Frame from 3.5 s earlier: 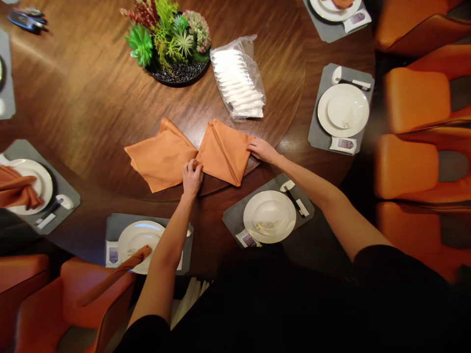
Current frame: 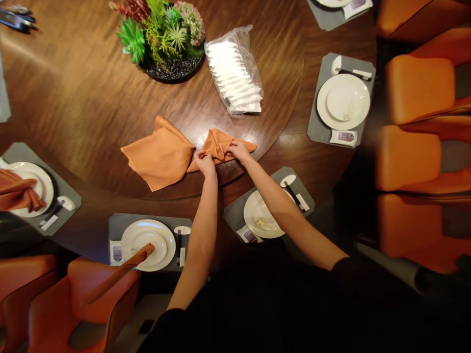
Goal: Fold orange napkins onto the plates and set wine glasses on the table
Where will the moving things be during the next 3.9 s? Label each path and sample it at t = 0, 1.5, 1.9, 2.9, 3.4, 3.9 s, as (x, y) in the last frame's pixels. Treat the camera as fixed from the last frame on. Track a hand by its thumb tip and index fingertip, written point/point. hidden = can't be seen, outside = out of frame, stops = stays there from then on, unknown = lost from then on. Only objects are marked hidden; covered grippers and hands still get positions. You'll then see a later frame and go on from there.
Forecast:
orange cloth napkin: (220, 147) (222, 148) (222, 146) (209, 165) (219, 167) (215, 170)
right hand: (225, 150)/(227, 148) (238, 160)/(243, 162) (231, 170)/(235, 171) (226, 174)/(225, 155) (243, 168)/(234, 161) (222, 184)/(216, 181)

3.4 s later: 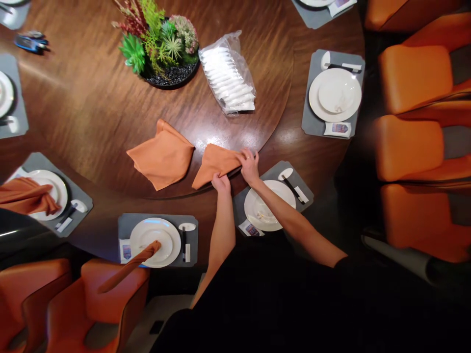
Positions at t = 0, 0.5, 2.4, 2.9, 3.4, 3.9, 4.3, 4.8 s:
orange cloth napkin: (216, 163) (213, 165) (211, 165) (215, 170) (213, 177) (216, 202) (216, 223) (253, 254)
left hand: (222, 167)/(216, 157) (200, 180)/(199, 180) (214, 183)/(214, 181) (221, 176)/(221, 178) (222, 177)/(222, 180) (230, 198)/(232, 202) (241, 221)/(233, 213) (233, 273)/(225, 260)
right hand: (240, 162)/(231, 156) (220, 178)/(215, 176) (216, 179)/(212, 168) (223, 179)/(223, 179) (225, 177)/(228, 177) (232, 195)/(235, 199) (238, 214)/(236, 220) (293, 247)/(276, 235)

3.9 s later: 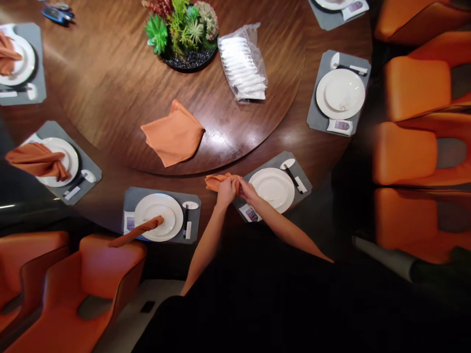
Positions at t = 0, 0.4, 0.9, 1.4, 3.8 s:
orange cloth napkin: (220, 182) (221, 198) (255, 216) (335, 239) (340, 336)
left hand: (234, 179)/(236, 183) (244, 196)/(236, 190) (237, 230)/(231, 218) (299, 282)/(293, 288) outside
right hand: (236, 177)/(238, 182) (241, 190)/(239, 197) (292, 210)/(277, 204) (387, 258)/(354, 231) (375, 282)/(324, 258)

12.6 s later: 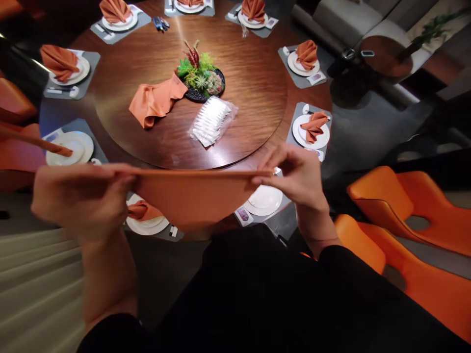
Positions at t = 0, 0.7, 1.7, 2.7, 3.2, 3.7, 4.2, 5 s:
orange cloth napkin: (195, 196) (255, 79) (248, 126) (248, 131) (255, 121) (251, 132) (253, 135) (256, 141)
right hand: (249, 181)/(264, 174) (274, 100)/(279, 103) (253, 156)/(261, 159) (256, 159)/(261, 160) (265, 143)/(271, 144) (257, 153)/(264, 154) (259, 158)/(264, 157) (280, 147)/(287, 146)

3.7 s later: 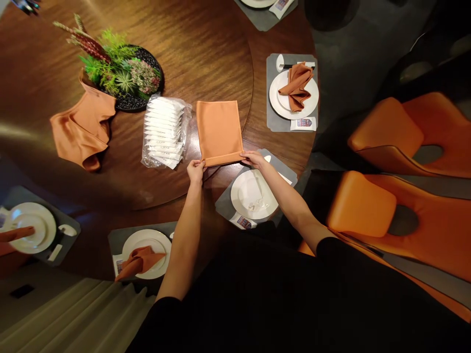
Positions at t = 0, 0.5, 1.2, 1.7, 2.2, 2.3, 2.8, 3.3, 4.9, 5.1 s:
orange cloth napkin: (220, 132) (224, 136) (226, 167) (202, 139) (215, 164) (215, 166) (216, 170) (217, 191) (211, 158) (210, 157)
left hand: (207, 159)/(201, 163) (213, 164)/(204, 164) (186, 178)/(179, 180) (174, 152)/(168, 153) (206, 183)/(201, 185) (208, 185)/(203, 187) (207, 192)/(204, 190) (196, 209)/(192, 207) unknown
right hand: (237, 155)/(245, 154) (242, 160)/(246, 157) (261, 159)/(269, 150) (230, 139)/(235, 131) (232, 171)/(239, 168) (233, 171)/(240, 168) (237, 177)/(240, 175) (242, 189)/(244, 181) (230, 159)/(232, 153) (229, 159)/(230, 152)

